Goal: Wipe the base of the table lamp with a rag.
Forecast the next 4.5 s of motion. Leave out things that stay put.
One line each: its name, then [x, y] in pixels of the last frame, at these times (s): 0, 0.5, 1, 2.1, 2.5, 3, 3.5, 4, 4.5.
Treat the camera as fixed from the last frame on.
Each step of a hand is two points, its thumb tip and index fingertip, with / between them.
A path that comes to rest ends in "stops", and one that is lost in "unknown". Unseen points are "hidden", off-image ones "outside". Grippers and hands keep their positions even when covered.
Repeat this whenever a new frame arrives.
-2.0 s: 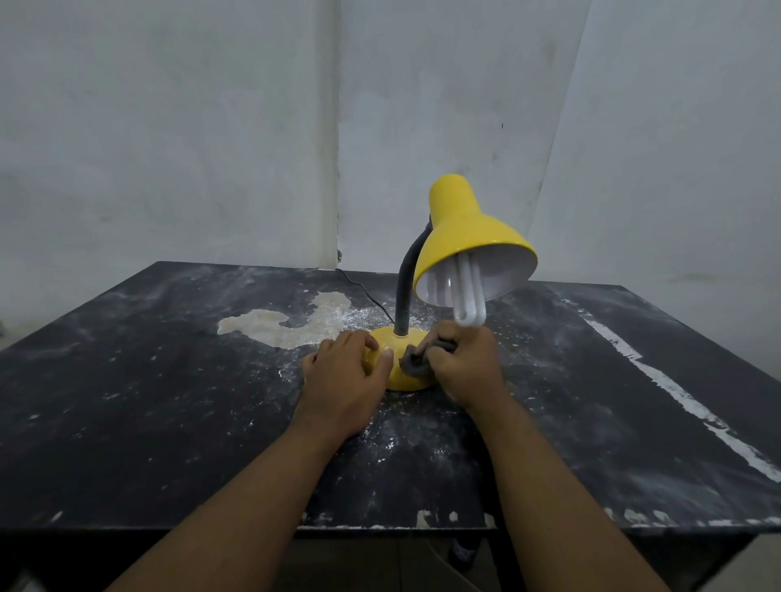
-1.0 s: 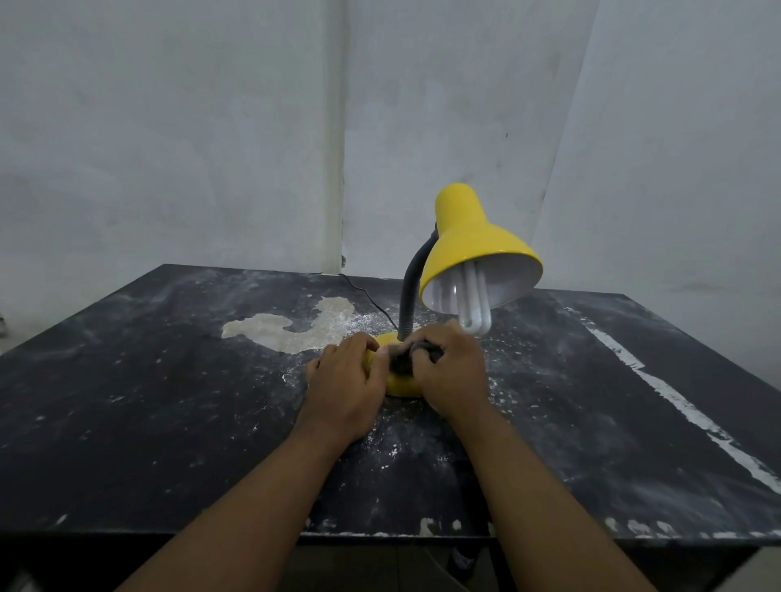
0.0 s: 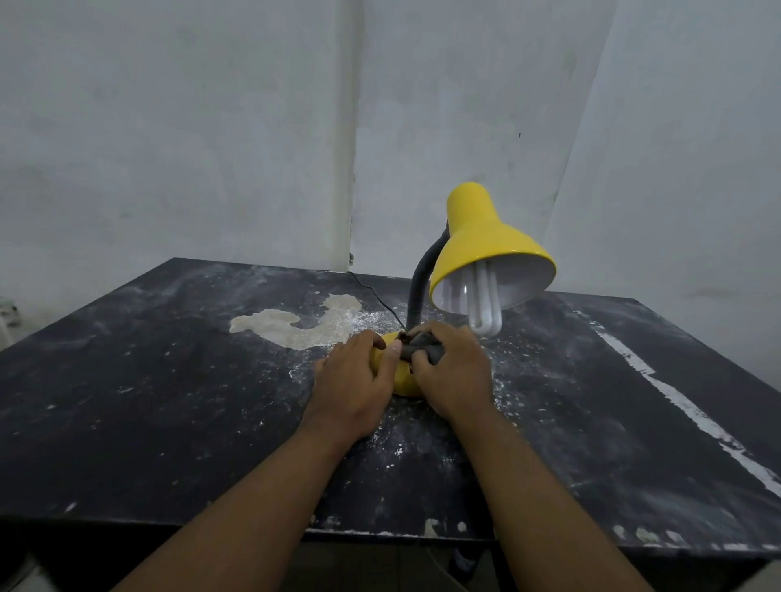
dark grey rag: [421, 348] [407, 358] [392, 355] [403, 349] [418, 352] [421, 354] [418, 350] [408, 335] [355, 318]
left hand: [393, 341]/[388, 356] [394, 340]/[376, 338] [393, 338]/[376, 337] [393, 339]/[377, 341] [393, 340]/[377, 343] [393, 340]/[378, 345] [390, 339]/[379, 347] [394, 340]/[382, 346] [361, 329]/[365, 338]
right hand: [420, 353]/[409, 336] [406, 359]/[393, 348] [393, 354]/[388, 339] [401, 354]/[396, 338] [424, 354]/[423, 350] [429, 358]/[424, 355] [417, 358]/[407, 343] [398, 342]/[408, 312] [396, 359]/[398, 314]

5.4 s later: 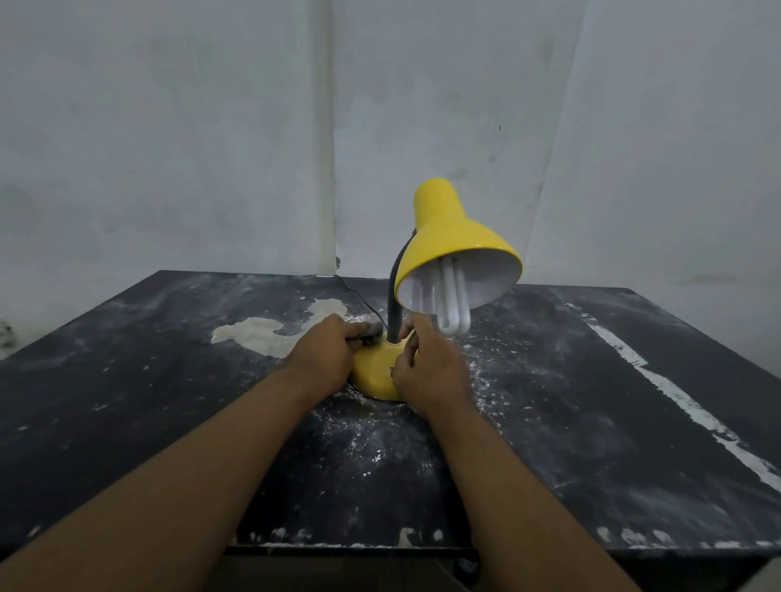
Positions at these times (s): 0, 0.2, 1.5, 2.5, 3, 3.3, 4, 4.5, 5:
dark grey rag: [364, 332] [354, 351] [391, 366] [414, 369] [410, 343] [412, 341] [408, 345] [407, 322] [405, 355]
left hand: [354, 337]/[371, 321] [341, 356]/[360, 329] [386, 378]/[401, 354] [375, 368]/[377, 337] [387, 365]/[377, 345] [392, 366]/[380, 349] [384, 365]/[381, 351] [385, 364]/[382, 352] [373, 358]/[380, 351]
right hand: [409, 352]/[406, 353] [411, 354]/[402, 346] [417, 354]/[407, 343] [443, 325]/[460, 319] [419, 343]/[418, 328] [412, 337]/[409, 330] [404, 346]/[400, 331] [413, 321]/[419, 326] [406, 361]/[395, 353]

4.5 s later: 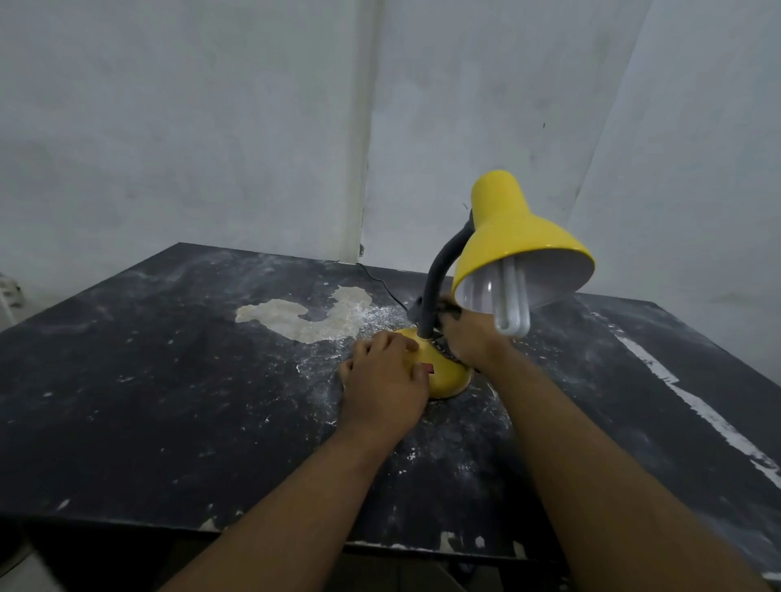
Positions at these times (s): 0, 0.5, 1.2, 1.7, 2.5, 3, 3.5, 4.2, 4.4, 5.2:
dark grey rag: [437, 317] [439, 351] [418, 355] [419, 353] [411, 361] [385, 318] [405, 342] [394, 321] [383, 334] [411, 366]
left hand: [419, 359]/[415, 346] [408, 352]/[414, 346] [380, 330]/[389, 339] [383, 332]/[392, 346] [410, 321]/[425, 325] [383, 326]/[376, 314] [401, 352]/[397, 346] [379, 320]/[388, 314] [373, 333]/[378, 338] [403, 353]/[396, 332]
right hand: [445, 317]/[448, 323] [440, 358]/[428, 349] [418, 352]/[405, 344] [419, 353]/[407, 342] [421, 337]/[417, 326] [448, 332]/[443, 337] [447, 334]/[447, 351] [446, 359]/[443, 348] [449, 359]/[444, 350] [423, 336]/[415, 344]

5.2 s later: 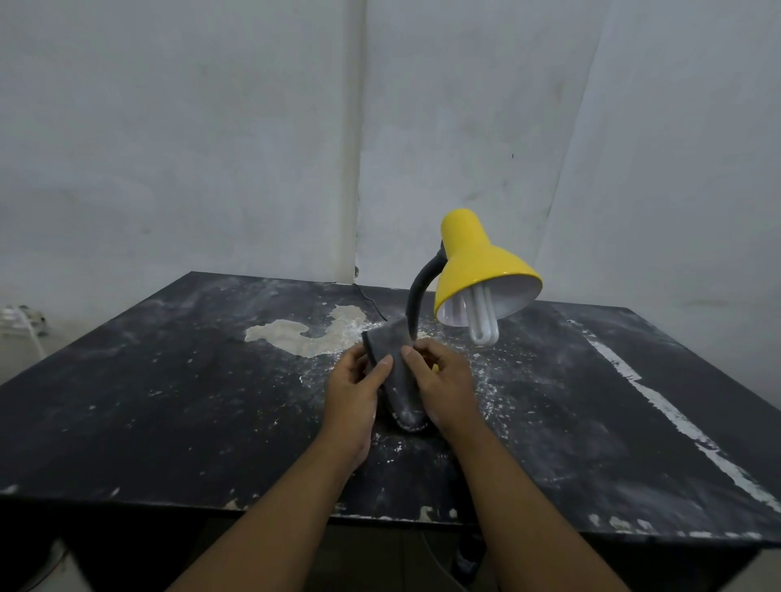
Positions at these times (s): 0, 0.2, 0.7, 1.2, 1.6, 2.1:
dark grey rag: [397, 372] [406, 372] [435, 417] [537, 417] [544, 414] [544, 398]
left hand: [389, 361]/[383, 344] [395, 362]/[389, 348] [432, 378]/[431, 373] [512, 387]/[496, 386] [540, 423]/[527, 393] [547, 420]/[534, 400]
right hand: [405, 346]/[399, 353] [418, 349]/[418, 359] [443, 390]/[441, 387] [558, 408]/[585, 403] [567, 417]/[555, 393] [565, 422]/[554, 427]

